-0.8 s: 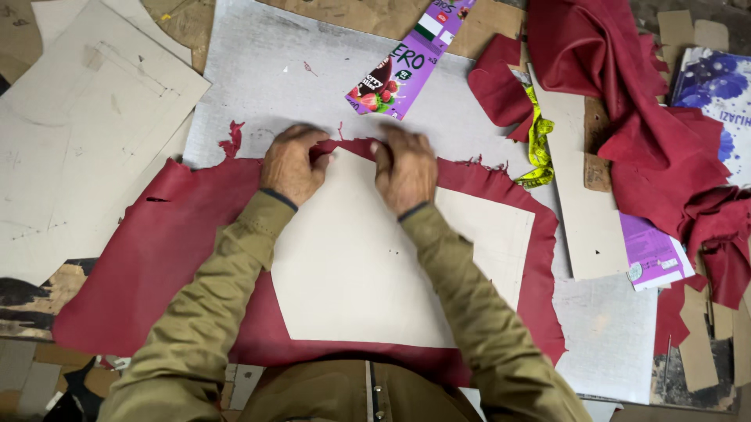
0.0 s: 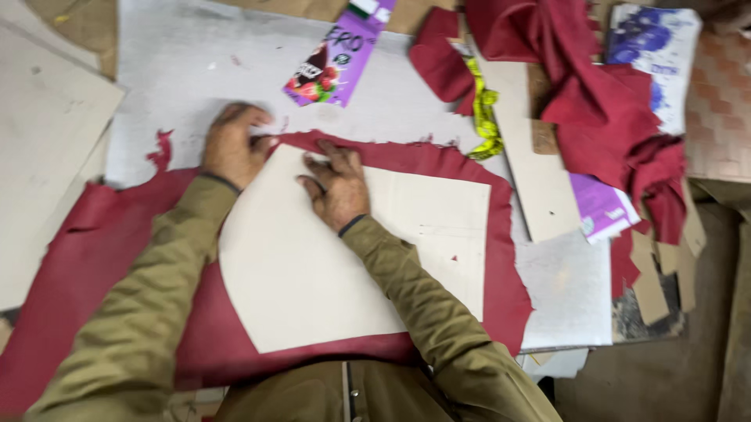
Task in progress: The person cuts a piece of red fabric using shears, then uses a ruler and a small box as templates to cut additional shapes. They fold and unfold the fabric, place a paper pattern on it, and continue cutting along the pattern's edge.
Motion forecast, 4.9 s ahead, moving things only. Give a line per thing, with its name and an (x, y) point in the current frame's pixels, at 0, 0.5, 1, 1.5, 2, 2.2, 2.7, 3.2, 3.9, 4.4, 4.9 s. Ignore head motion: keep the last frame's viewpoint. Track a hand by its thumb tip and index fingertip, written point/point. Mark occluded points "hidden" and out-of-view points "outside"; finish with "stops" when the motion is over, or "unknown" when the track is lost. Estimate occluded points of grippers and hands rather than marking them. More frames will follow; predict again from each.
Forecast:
cream paper pattern: (350, 252) (352, 250) (325, 241) (343, 233) (339, 238) (339, 238) (339, 238) (350, 237) (360, 247) (370, 329) (370, 329)
large red fabric sheet: (202, 281) (244, 340) (244, 340) (244, 340) (244, 340) (244, 340) (244, 340) (244, 340) (175, 312) (236, 337) (265, 361)
slim blue cutting knife: hidden hidden hidden hidden (669, 237) (661, 252) (523, 232) (476, 310) (485, 369) (435, 395) outside
left hand: (274, 134)/(265, 112) (258, 283)/(252, 228) (251, 278)/(250, 224) (259, 275)/(249, 216) (253, 273)/(242, 217) (253, 275)/(242, 218) (254, 278)/(244, 220) (259, 279)/(250, 220) (279, 303)/(263, 266) (296, 317)/(307, 249) (304, 301)/(284, 245)
right hand: (301, 182)/(304, 156) (444, 323)/(466, 289) (454, 314)/(475, 289) (609, 228)/(633, 228) (657, 260)/(683, 238) (630, 246)/(633, 248) (504, 242)/(517, 238) (460, 311)/(471, 282) (461, 369)/(470, 341) (409, 373)/(416, 373) outside

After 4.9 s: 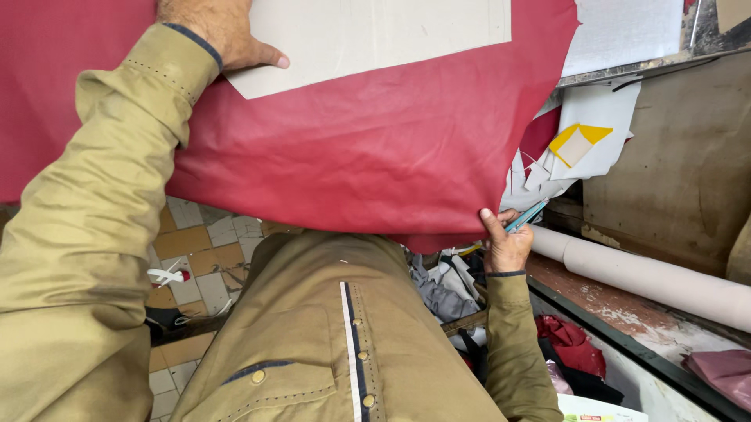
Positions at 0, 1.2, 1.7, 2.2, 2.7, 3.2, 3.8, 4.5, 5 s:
large red fabric sheet: (264, 141) (261, 137) (259, 139) (271, 141) (151, 42) stops
slim blue cutting knife: (524, 217) (532, 219) (529, 216) (530, 220) (542, 174) outside outside outside outside
right hand: (484, 211)/(499, 219) (492, 214)/(506, 221) (489, 214)/(503, 222) (491, 216)/(504, 226) (529, 163)/(519, 160) outside outside outside outside

